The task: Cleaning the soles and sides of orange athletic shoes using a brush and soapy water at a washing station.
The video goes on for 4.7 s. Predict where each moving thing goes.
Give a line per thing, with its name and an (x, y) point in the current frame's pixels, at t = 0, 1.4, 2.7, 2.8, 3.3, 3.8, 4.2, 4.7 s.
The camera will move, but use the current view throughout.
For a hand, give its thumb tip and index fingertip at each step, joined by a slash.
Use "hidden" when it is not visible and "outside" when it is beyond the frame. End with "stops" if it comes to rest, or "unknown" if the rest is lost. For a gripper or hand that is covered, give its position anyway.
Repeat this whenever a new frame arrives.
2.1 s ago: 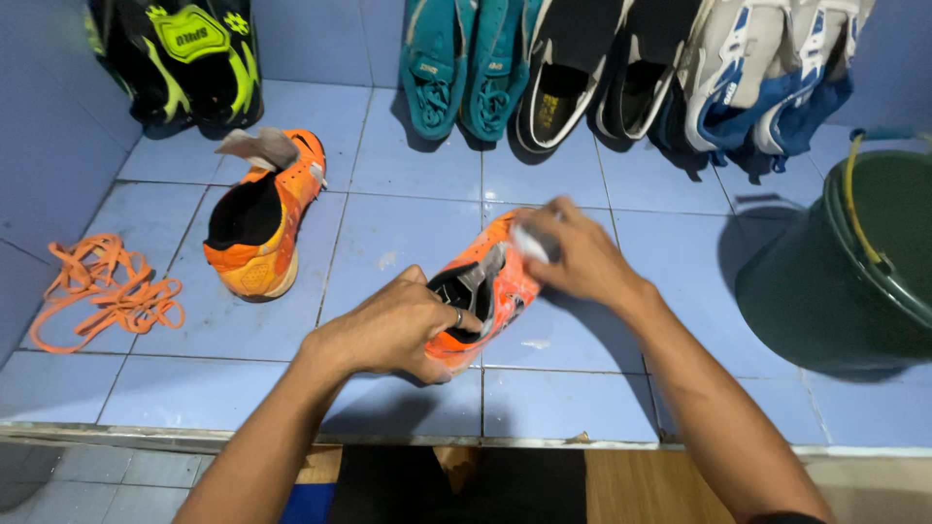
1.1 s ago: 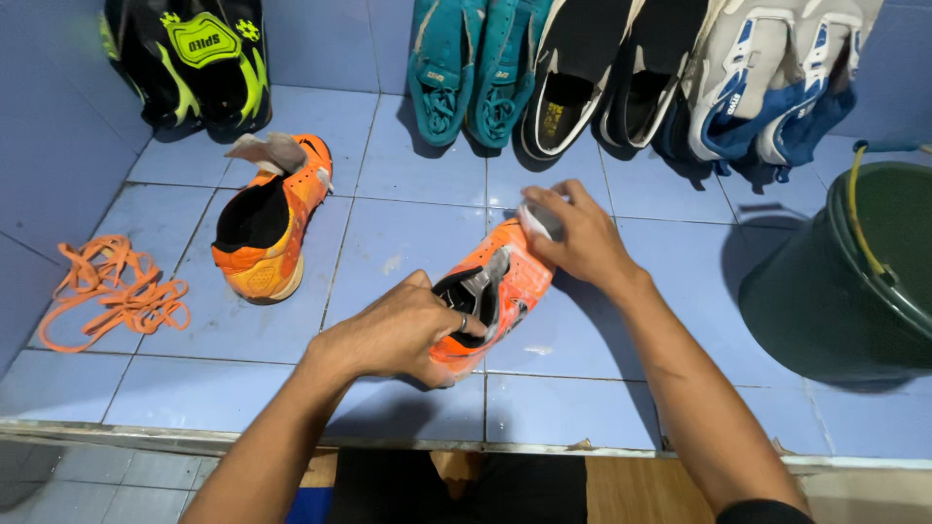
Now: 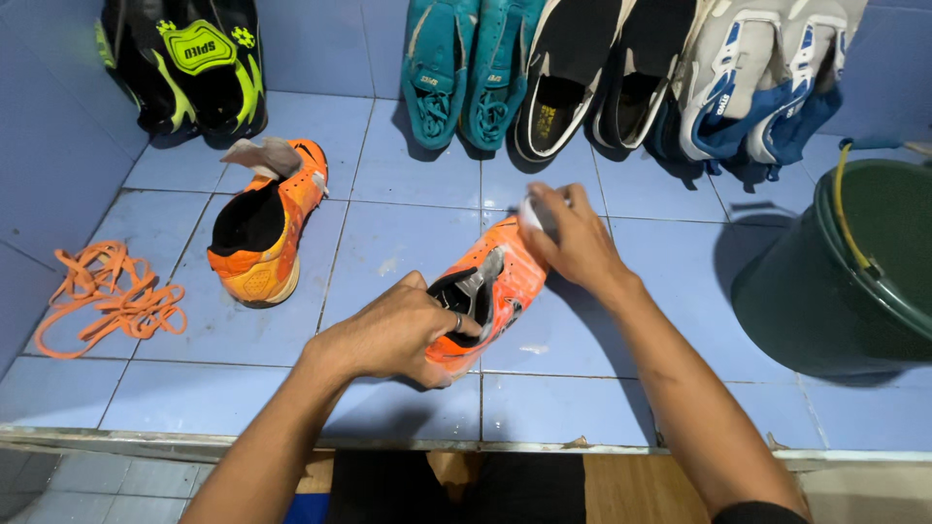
small white scrub brush: (537, 215) (520, 252) (529, 294) (539, 257) (526, 216) (480, 225) (479, 219) (498, 220)
right hand: (530, 236)/(527, 190) (515, 275)/(497, 230) (518, 306)/(503, 257) (533, 277)/(529, 233) (519, 238)/(513, 193) (471, 235)/(453, 211) (472, 228)/(459, 210) (495, 236)/(491, 200)

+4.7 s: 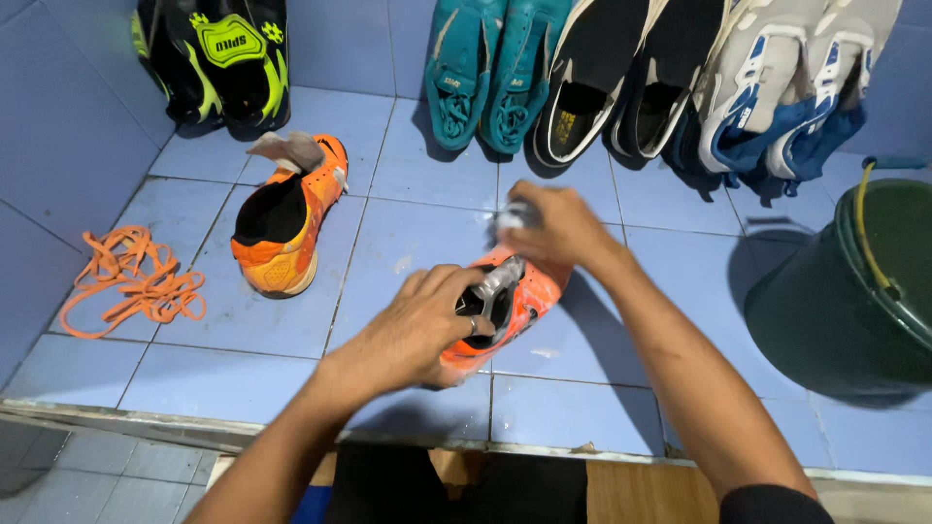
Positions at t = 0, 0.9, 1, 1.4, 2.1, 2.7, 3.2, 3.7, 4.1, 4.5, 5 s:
small white scrub brush: (514, 221) (505, 251) (519, 237) (512, 262) (508, 271) (524, 262) (527, 262) (526, 258) (523, 252) (510, 262) (517, 248)
left hand: (460, 381)/(488, 332) (470, 375)/(476, 337) (471, 372)/(473, 340) (470, 376)/(477, 334) (471, 375)/(471, 343) (472, 378)/(477, 341) (470, 376)/(478, 336) (471, 377)/(481, 333) (469, 375)/(481, 333) (472, 377)/(483, 331) (471, 381)/(471, 345)
right hand: (511, 237)/(508, 201) (498, 277)/(487, 239) (512, 254)/(502, 215) (503, 294)/(488, 249) (509, 297)/(485, 257) (524, 295)/(497, 254) (523, 294)/(497, 253) (519, 288)/(500, 249) (517, 280)/(496, 237) (501, 287)/(482, 244) (509, 271)/(495, 226)

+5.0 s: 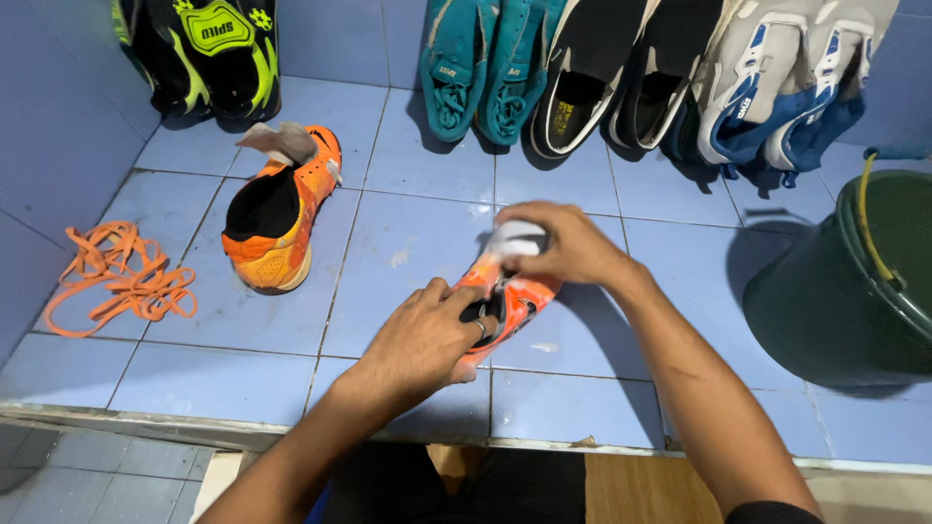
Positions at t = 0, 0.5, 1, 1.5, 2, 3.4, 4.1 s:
small white scrub brush: (517, 242) (511, 236) (523, 224) (538, 209) (518, 224) (553, 265) (537, 276)
right hand: (509, 265)/(495, 219) (497, 259)/(492, 213) (516, 250)/(507, 204) (534, 227)/(531, 186) (511, 247)/(500, 207) (543, 278)/(535, 237) (518, 289)/(514, 248)

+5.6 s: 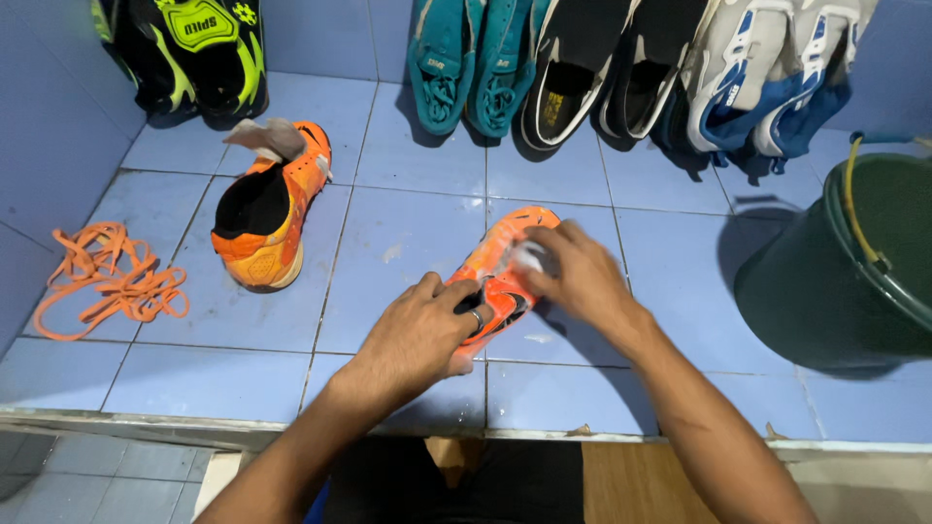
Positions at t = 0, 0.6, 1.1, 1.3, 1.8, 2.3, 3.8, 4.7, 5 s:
small white scrub brush: (532, 259) (514, 259) (503, 251) (526, 220) (495, 241) (490, 248) (524, 224) (519, 270) (548, 241)
right hand: (526, 276)/(525, 236) (505, 277)/(501, 236) (484, 268)/(481, 226) (518, 239)/(518, 195) (478, 255)/(479, 214) (472, 262)/(469, 222) (516, 240)/(514, 202) (503, 289)/(498, 241) (540, 257)/(543, 215)

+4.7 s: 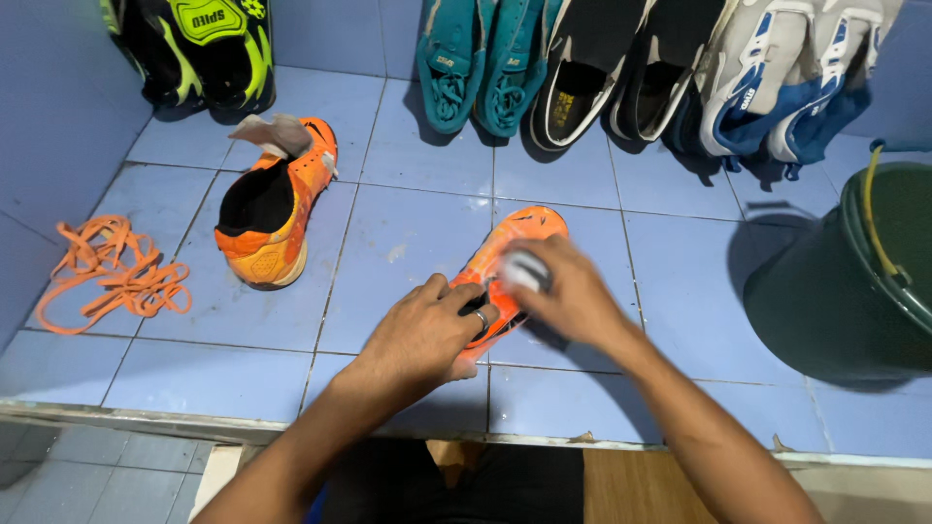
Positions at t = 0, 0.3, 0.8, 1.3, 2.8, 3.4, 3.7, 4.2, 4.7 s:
small white scrub brush: (524, 272) (554, 242) (525, 281) (527, 288) (504, 258) (541, 223) (522, 235) (541, 208) (536, 204)
right hand: (508, 291)/(503, 242) (545, 259)/(549, 215) (509, 300)/(512, 253) (513, 302)/(515, 252) (489, 276)/(485, 234) (532, 234)/(535, 197) (505, 249)/(505, 206) (534, 224)/(538, 182) (531, 220)/(534, 179)

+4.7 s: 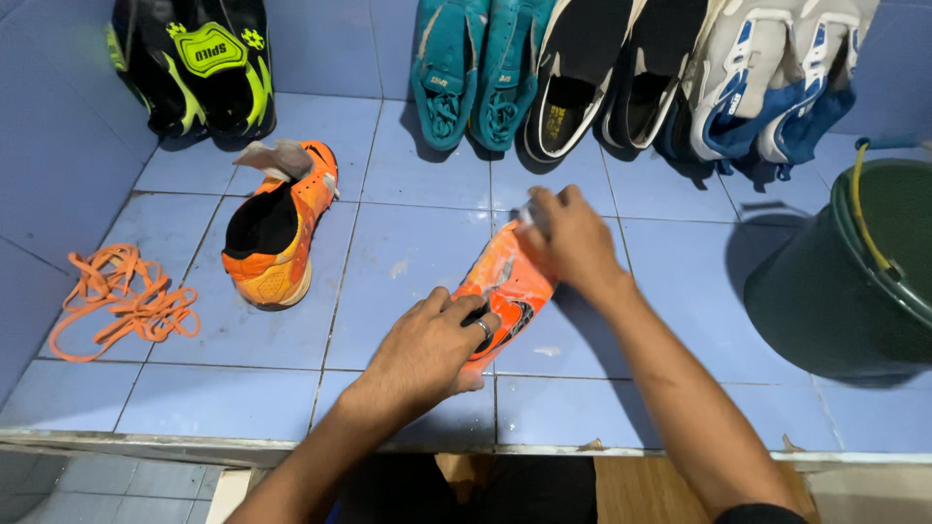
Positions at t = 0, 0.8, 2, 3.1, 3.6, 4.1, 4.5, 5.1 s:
small white scrub brush: (532, 217) (530, 222) (507, 256) (517, 242) (519, 267) (536, 239) (529, 248) (534, 232)
right hand: (527, 232)/(528, 192) (523, 237)/(524, 195) (500, 274)/(488, 231) (509, 263)/(502, 221) (503, 285)/(490, 247) (526, 255)/(524, 219) (518, 260)/(518, 223) (521, 245)/(527, 207)

